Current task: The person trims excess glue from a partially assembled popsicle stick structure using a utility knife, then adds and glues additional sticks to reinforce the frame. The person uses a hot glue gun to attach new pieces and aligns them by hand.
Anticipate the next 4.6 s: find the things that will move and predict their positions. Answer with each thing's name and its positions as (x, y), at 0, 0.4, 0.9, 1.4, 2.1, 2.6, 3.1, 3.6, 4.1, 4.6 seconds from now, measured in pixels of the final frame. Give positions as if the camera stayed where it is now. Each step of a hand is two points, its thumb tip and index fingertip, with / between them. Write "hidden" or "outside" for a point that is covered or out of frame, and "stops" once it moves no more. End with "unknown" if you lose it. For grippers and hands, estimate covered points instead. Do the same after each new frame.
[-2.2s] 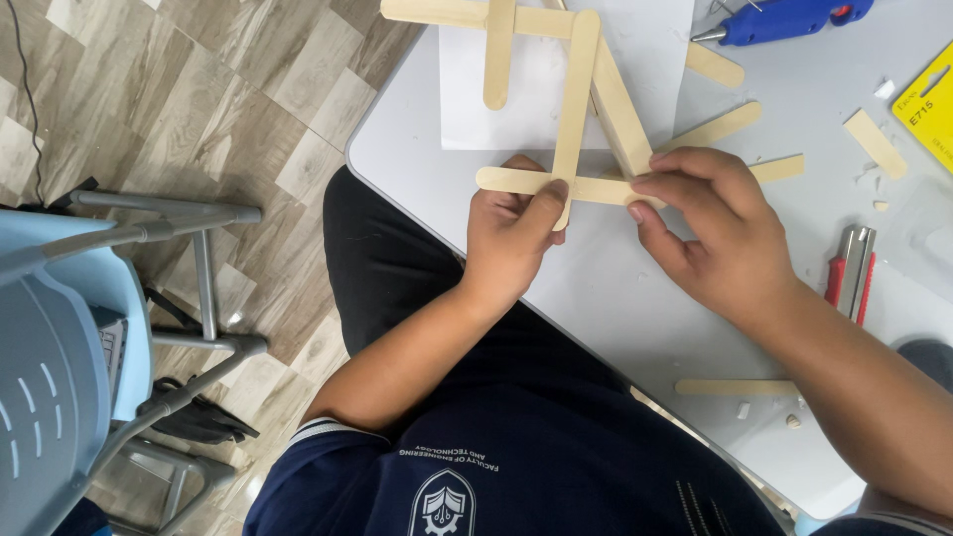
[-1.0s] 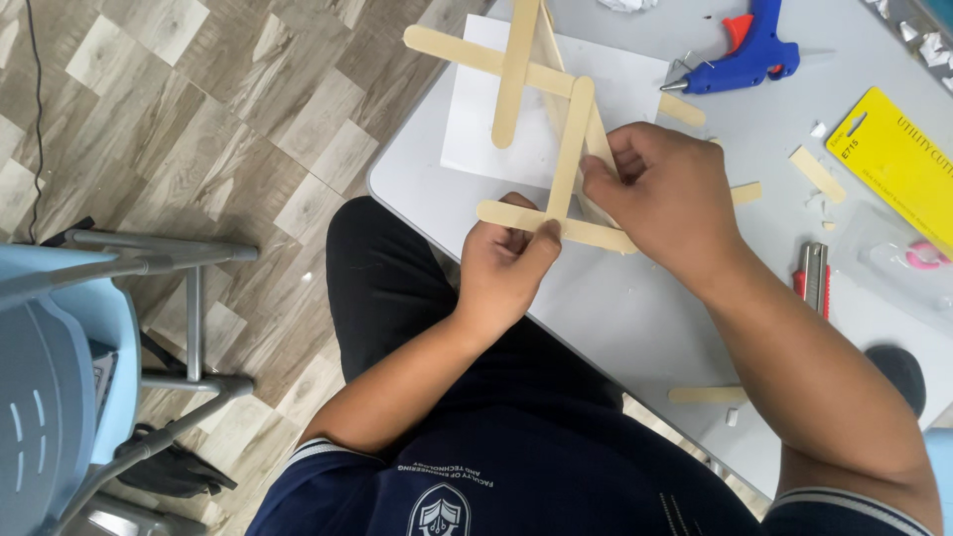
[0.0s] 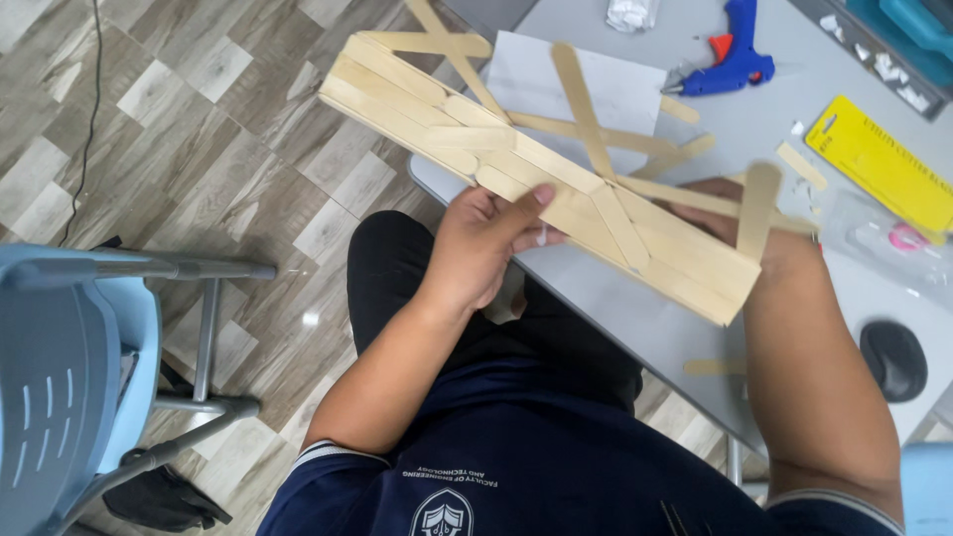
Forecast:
popsicle stick bridge structure: (548, 176) (511, 157) (613, 210) (705, 267) (840, 400) (793, 421) (733, 375) (665, 291) (586, 253) hidden
left hand: (537, 187)/(549, 183) (490, 171)/(508, 171) (610, 261)/(617, 241) (642, 296)/(657, 281) (581, 168)/(592, 155) (550, 191)/(593, 177) (589, 205)/(588, 197) unknown
right hand: (669, 190)/(645, 201) (814, 217)/(725, 191) (775, 320)/(716, 286) (847, 416)/(793, 364) outside outside (912, 516)/(854, 462) (823, 400)/(766, 358) (726, 336)/(680, 304) (730, 404)/(713, 373)

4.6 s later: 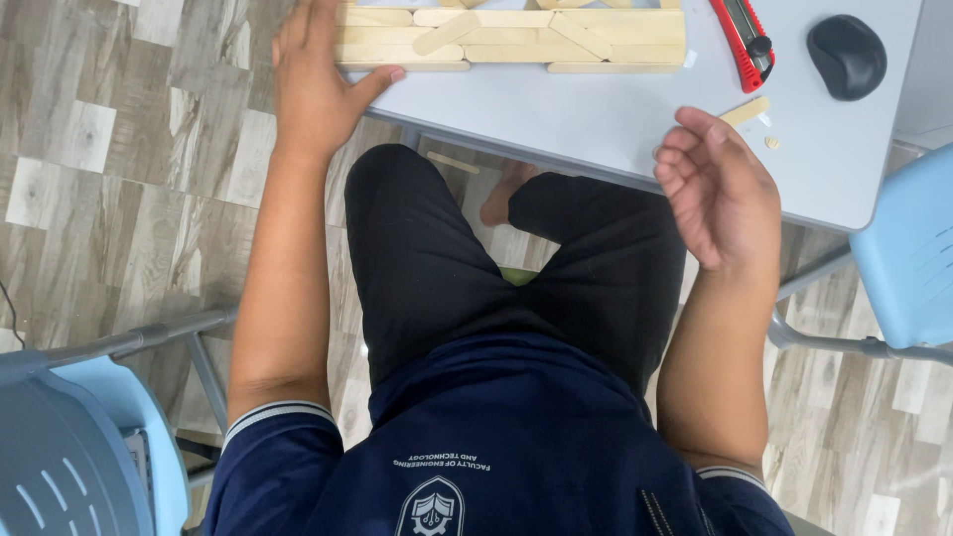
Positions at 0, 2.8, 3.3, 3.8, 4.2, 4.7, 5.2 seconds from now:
popsicle stick bridge structure: hidden hidden outside outside outside outside (501, 47)
right hand: (718, 131)/(690, 117) (802, 8)/(791, 0) outside/(699, 56) (718, 41)/outside (686, 42)/(657, 73) (794, 44)/(718, 98) (583, 100)/(579, 101)

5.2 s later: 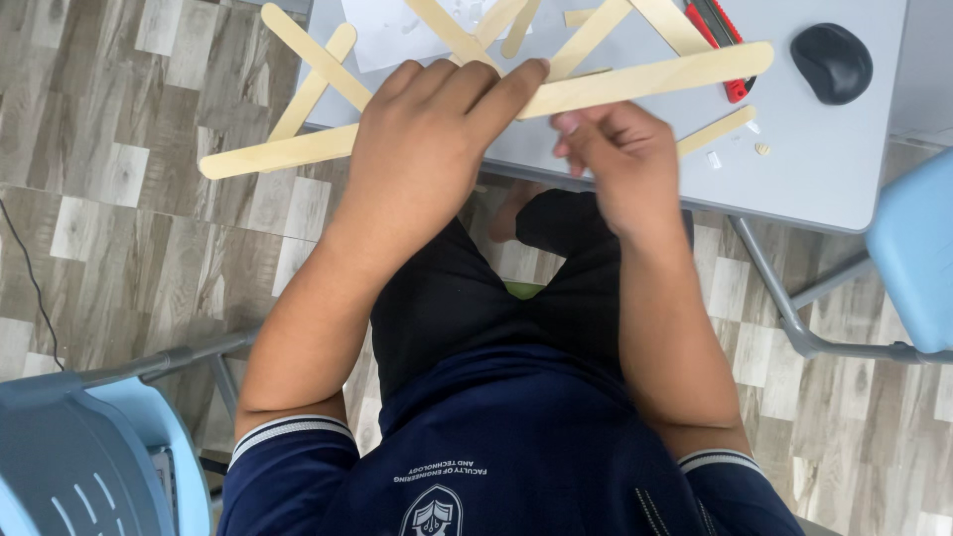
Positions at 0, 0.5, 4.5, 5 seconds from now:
left hand: (482, 117)/(529, 61) (483, 96)/(503, 36) unknown
right hand: (573, 118)/(570, 120) (684, 93)/(671, 94) (506, 154)/(522, 136) (512, 146)/(524, 121)

